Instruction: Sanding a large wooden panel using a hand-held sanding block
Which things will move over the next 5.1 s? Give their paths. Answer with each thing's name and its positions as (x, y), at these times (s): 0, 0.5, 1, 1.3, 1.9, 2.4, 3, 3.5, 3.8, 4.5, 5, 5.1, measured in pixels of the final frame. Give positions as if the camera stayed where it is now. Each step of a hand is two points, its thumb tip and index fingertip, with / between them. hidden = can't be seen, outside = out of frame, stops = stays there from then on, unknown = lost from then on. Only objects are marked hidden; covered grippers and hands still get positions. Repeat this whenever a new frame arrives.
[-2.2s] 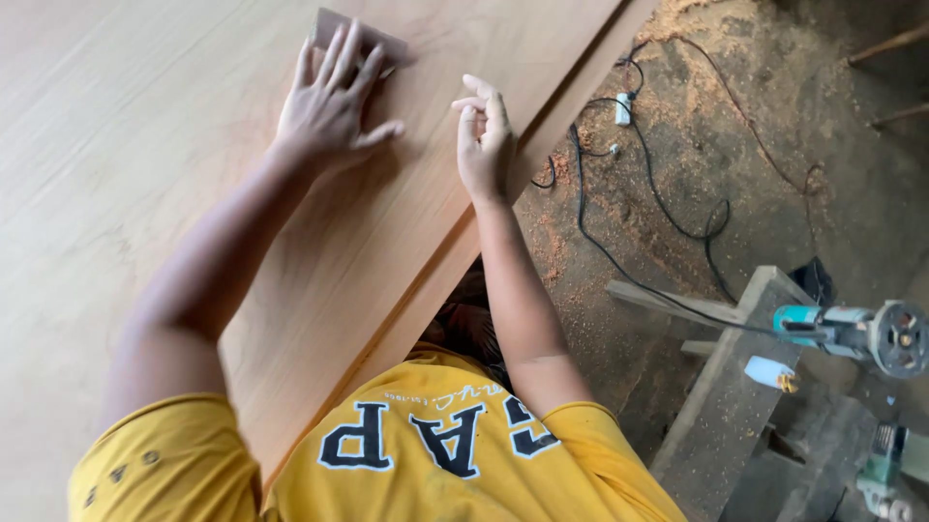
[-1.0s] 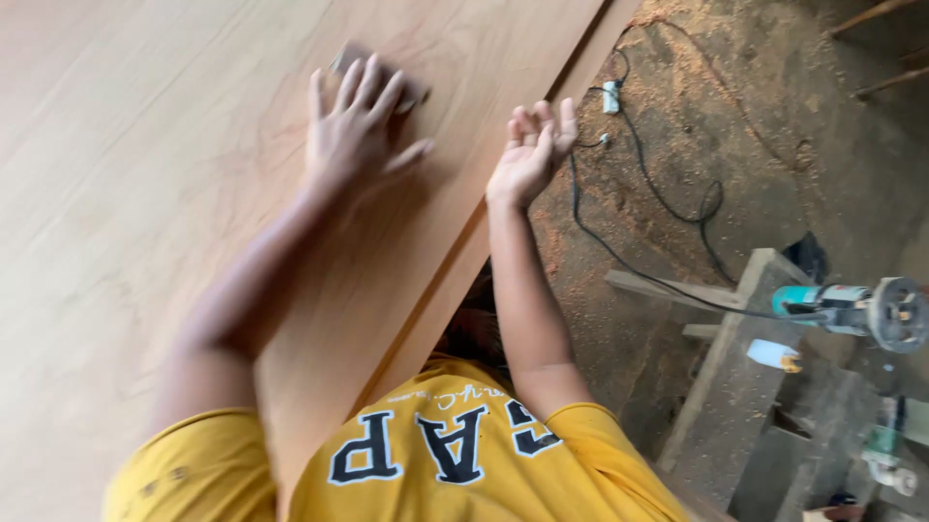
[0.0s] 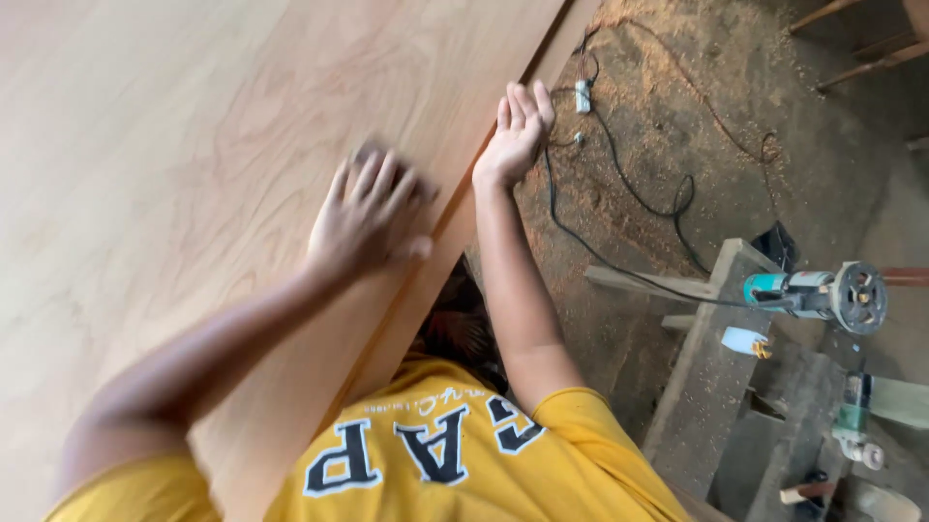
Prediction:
brown sandpaper sanding block: (392, 171) (413, 161) (421, 165) (469, 83) (490, 74) (470, 83) (411, 92) (384, 87) (359, 146) (395, 137) (440, 72) (441, 94)
left hand: (432, 249)/(413, 172) (450, 234)/(432, 157) (458, 240)/(443, 162) (498, 128)/(488, 83) (496, 131)/(507, 75) (495, 136)/(486, 91) (453, 157)/(421, 81) (436, 164)/(389, 84) (433, 213)/(372, 128) (419, 198)/(396, 123) (281, 169)/(247, 116) (294, 166)/(258, 125)
right hand: (536, 119)/(542, 92) (520, 123)/(529, 84) (542, 116)/(552, 106) (532, 126)/(542, 117) (521, 147)/(534, 117) (505, 134)/(522, 105) (489, 114)/(507, 95) (491, 103)/(511, 81) (495, 113)/(514, 91) (488, 124)/(514, 98) (427, 97)/(436, 70) (416, 114)/(435, 76)

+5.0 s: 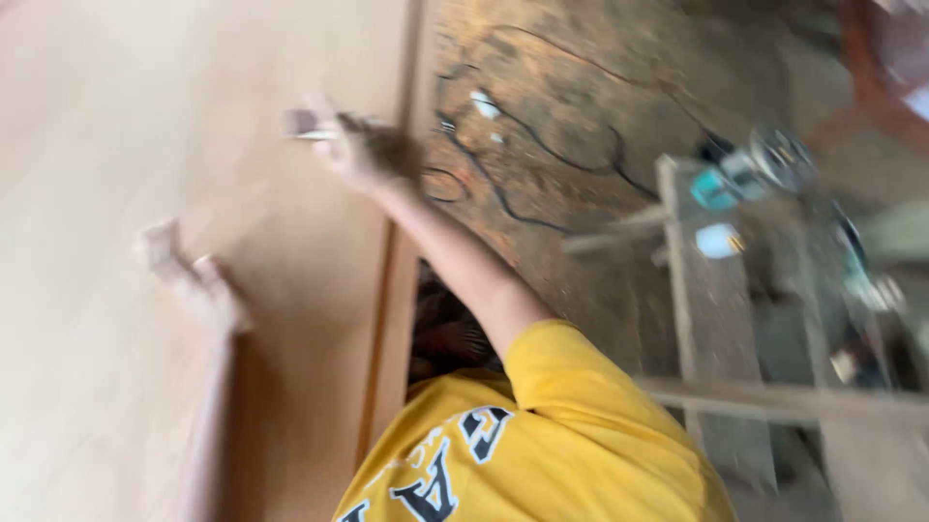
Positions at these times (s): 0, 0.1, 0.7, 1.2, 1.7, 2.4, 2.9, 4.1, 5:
brown sandpaper sanding block: (322, 128) (332, 145) (264, 228) (302, 170) (294, 262) (316, 133) (326, 116) (325, 162) (309, 259)
left hand: (212, 259)/(166, 229) (227, 256)/(181, 234) (250, 239)/(210, 214) (254, 244)/(218, 217) (257, 239)/(220, 213) (257, 237)/(212, 207) (230, 242)/(195, 204) (234, 246)/(208, 212) (249, 241)/(213, 212)
right hand: (320, 152)/(319, 128) (319, 171)/(320, 133) (271, 263)/(244, 219) (302, 218)/(282, 169) (313, 295)/(276, 255) (333, 207)/(295, 170) (312, 180)/(300, 122) (310, 221)/(292, 167) (331, 312)/(305, 264)

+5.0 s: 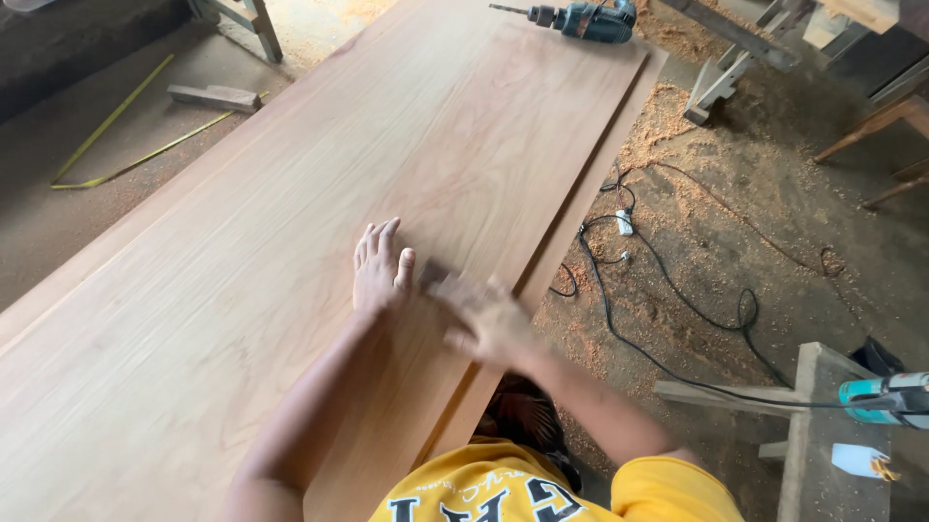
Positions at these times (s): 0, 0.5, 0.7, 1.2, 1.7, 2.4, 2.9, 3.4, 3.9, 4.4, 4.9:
brown sandpaper sanding block: (447, 284) (471, 250) (505, 223) (505, 233) (504, 238) (427, 322) (415, 362) (465, 294) (504, 213) (479, 258) (483, 227)
left hand: (413, 251)/(398, 222) (415, 252)/(399, 222) (419, 253)/(400, 224) (419, 252)/(401, 222) (418, 255)/(399, 225) (399, 252)/(394, 222) (400, 255)/(389, 225) (377, 251)/(377, 219) (393, 254)/(385, 219) (404, 252)/(390, 220) (395, 251)/(388, 221)
right hand: (444, 333)/(441, 287) (461, 306)/(459, 259) (478, 270)/(487, 231) (483, 282)/(488, 241) (480, 291)/(486, 249) (415, 376)/(420, 323) (411, 428)/(413, 374) (445, 357)/(453, 305) (480, 257)/(489, 224) (471, 302)/(465, 270) (462, 275)/(471, 236)

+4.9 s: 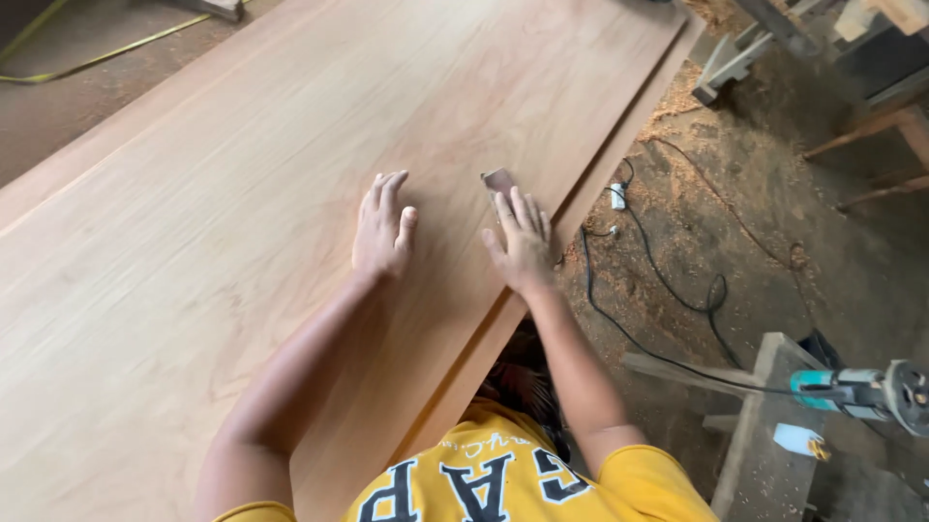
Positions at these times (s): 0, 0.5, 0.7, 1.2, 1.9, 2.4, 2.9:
brown sandpaper sanding block: (504, 191) (501, 182) (432, 257) (465, 210) (438, 239) (441, 248) (434, 243)
left hand: (412, 207)/(406, 172) (416, 210)/(408, 176) (416, 211)/(409, 176) (414, 215)/(408, 181) (492, 329)/(502, 309) outside/(542, 501) (412, 437)/(424, 411)
right hand: (475, 240)/(488, 199) (477, 221)/(487, 186) (424, 296)/(423, 248) (452, 253)/(460, 213) (438, 298)/(435, 252) (436, 294)/(438, 253) (426, 289)/(426, 249)

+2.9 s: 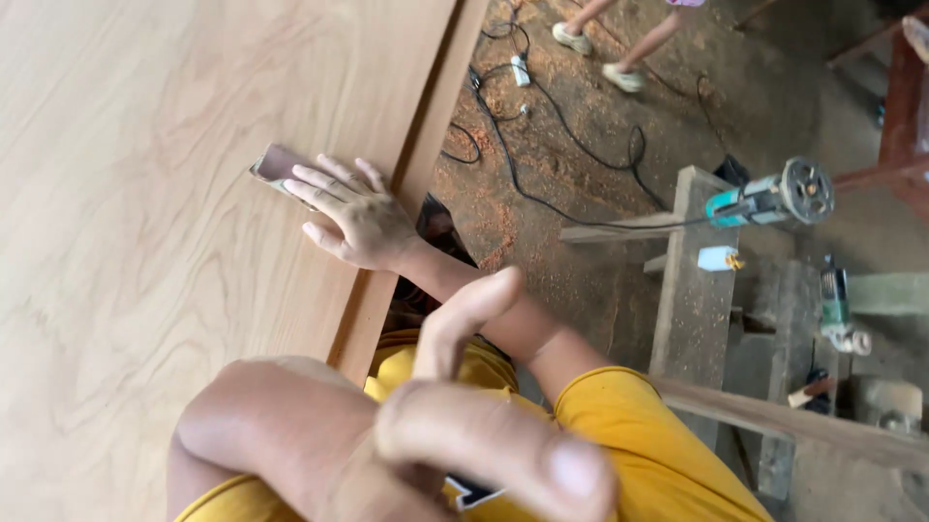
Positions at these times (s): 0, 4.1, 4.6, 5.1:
brown sandpaper sanding block: (286, 171) (404, 73) (368, 107) (377, 104)
right hand: (298, 227)/(278, 181) (353, 116)/(377, 60) (346, 174)/(345, 117) (346, 168)/(351, 109)

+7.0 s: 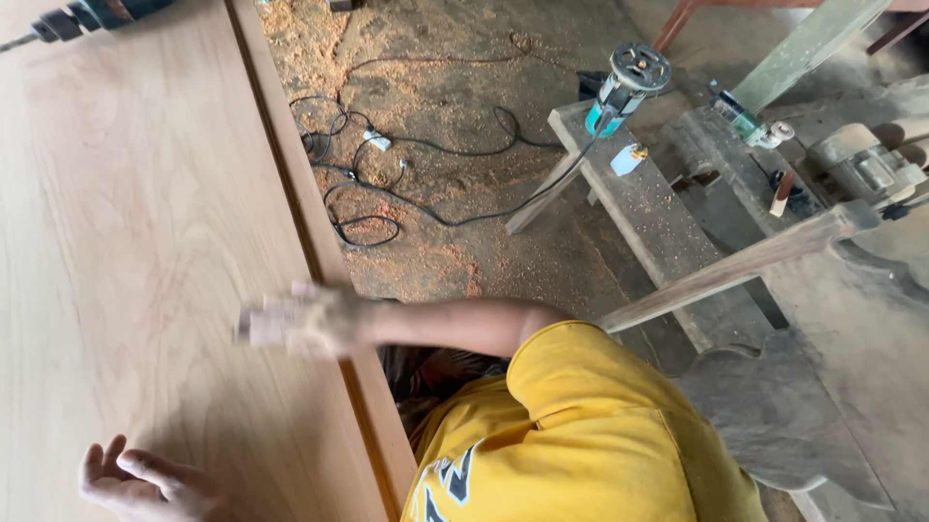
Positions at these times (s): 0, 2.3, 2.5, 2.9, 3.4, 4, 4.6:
brown sandpaper sanding block: (258, 323) (236, 426) (239, 256) (244, 388) (257, 382) (238, 283) (236, 261)
right hand: (289, 352)/(252, 347) (288, 451)/(232, 443) (252, 301)/(219, 280) (285, 390)/(249, 392) (304, 411)/(254, 397) (257, 340)/(231, 307) (245, 299)/(226, 261)

